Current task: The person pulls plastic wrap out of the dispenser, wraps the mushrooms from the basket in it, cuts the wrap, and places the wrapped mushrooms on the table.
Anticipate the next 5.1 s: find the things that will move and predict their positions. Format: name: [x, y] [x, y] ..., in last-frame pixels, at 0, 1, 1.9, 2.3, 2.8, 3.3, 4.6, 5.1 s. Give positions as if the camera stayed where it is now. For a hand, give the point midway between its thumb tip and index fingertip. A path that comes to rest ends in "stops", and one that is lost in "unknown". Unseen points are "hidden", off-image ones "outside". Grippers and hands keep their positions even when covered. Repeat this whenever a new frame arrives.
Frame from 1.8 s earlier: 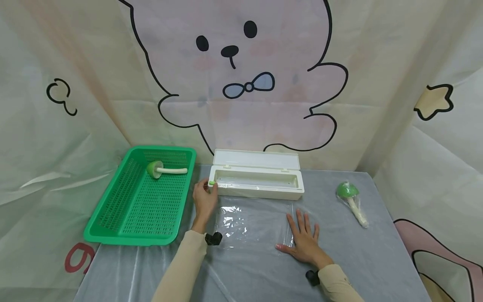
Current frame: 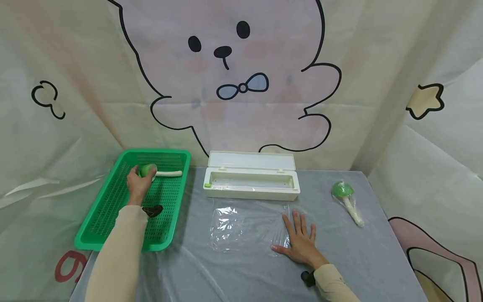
green-capped toy mushroom: [158, 173] [157, 176] [157, 182] [157, 181] [151, 173] [165, 175] [248, 222] [249, 227]
left hand: [145, 168] [147, 176] [147, 184] [147, 182] [140, 175] [155, 178] [241, 220] [243, 227]

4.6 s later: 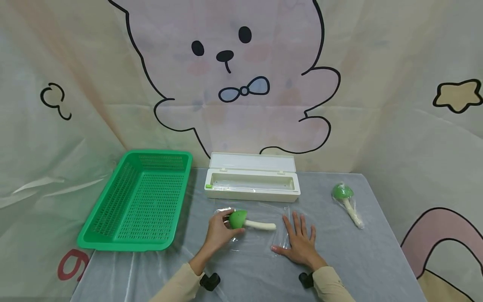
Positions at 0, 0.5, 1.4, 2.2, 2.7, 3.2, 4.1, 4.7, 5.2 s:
green-capped toy mushroom: [248, 222] [249, 227] [250, 227] [250, 227] [250, 219] [251, 210] stops
clear plastic wrap sheet: [253, 231] [253, 231] [253, 231] [253, 229] [255, 225] [256, 210] [254, 206] stops
left hand: [242, 221] [244, 228] [244, 226] [220, 246] [222, 233] [222, 206] [221, 197] [226, 200] [229, 201]

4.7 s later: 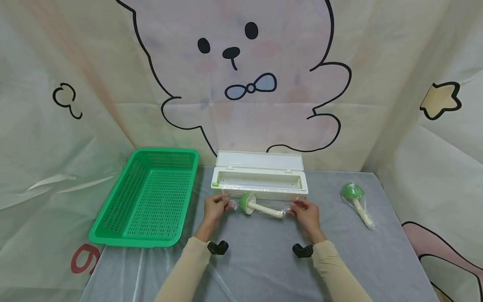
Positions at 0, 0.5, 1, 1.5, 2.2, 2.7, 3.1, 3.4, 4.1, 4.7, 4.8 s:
green-capped toy mushroom: [257, 206] [257, 206] [259, 198] [263, 186] [265, 181] [265, 178] [265, 176] [266, 174] [268, 171] stops
clear plastic wrap sheet: [261, 205] [261, 203] [263, 197] [266, 186] [268, 181] [269, 178] [270, 175] [270, 173] [272, 170] stops
left hand: [232, 198] [235, 200] [235, 190] [237, 180] [237, 173] [236, 170] [235, 168] [235, 166] [235, 161] stops
right hand: [295, 204] [293, 207] [295, 195] [299, 182] [305, 176] [306, 173] [308, 171] [310, 169] [314, 167] [318, 165] [318, 165]

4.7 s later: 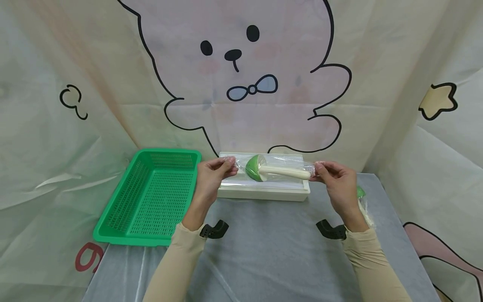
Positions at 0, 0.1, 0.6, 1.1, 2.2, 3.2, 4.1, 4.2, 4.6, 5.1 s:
green-capped toy mushroom: [271, 169] [271, 169] [270, 182] [270, 200] [265, 245] [267, 236] [265, 230] [264, 228] [265, 221] [265, 216]
clear plastic wrap sheet: [275, 168] [275, 168] [274, 181] [274, 196] [268, 222] [269, 220] [267, 218] [268, 217] [268, 213] [267, 211]
left hand: [237, 160] [237, 160] [236, 173] [239, 189] [246, 231] [260, 232] [260, 227] [260, 225] [259, 216] [264, 210]
right hand: [318, 165] [319, 165] [317, 178] [314, 197] [299, 245] [287, 241] [286, 234] [284, 233] [284, 225] [284, 218]

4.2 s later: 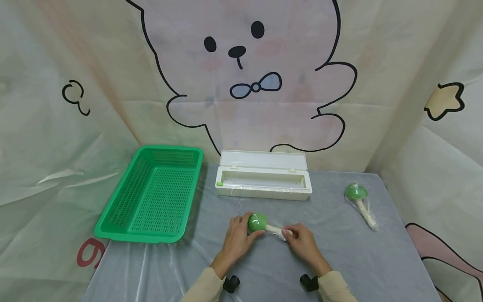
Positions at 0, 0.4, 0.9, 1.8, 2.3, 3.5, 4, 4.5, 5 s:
green-capped toy mushroom: [266, 226] [267, 220] [267, 214] [266, 206] stops
clear plastic wrap sheet: [269, 216] [270, 212] [269, 209] [267, 203] stops
small green cutter slider: [220, 184] [220, 184] [220, 184] [220, 184] [220, 184] [220, 184] [222, 184] [230, 185] [231, 184]
left hand: [262, 224] [261, 215] [266, 209] [262, 205] [260, 202] [233, 182] [229, 185] [233, 185] [235, 186]
right hand: [286, 232] [286, 224] [286, 217] [277, 209] [277, 209] [299, 191] stops

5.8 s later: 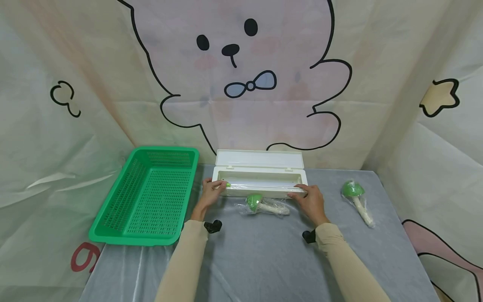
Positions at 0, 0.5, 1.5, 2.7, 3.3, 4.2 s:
small green cutter slider: [228, 185] [231, 186] [240, 185] [240, 185] [240, 185] [249, 186]
right hand: [296, 192] [297, 192] [296, 192] [260, 187] [243, 186] [252, 187]

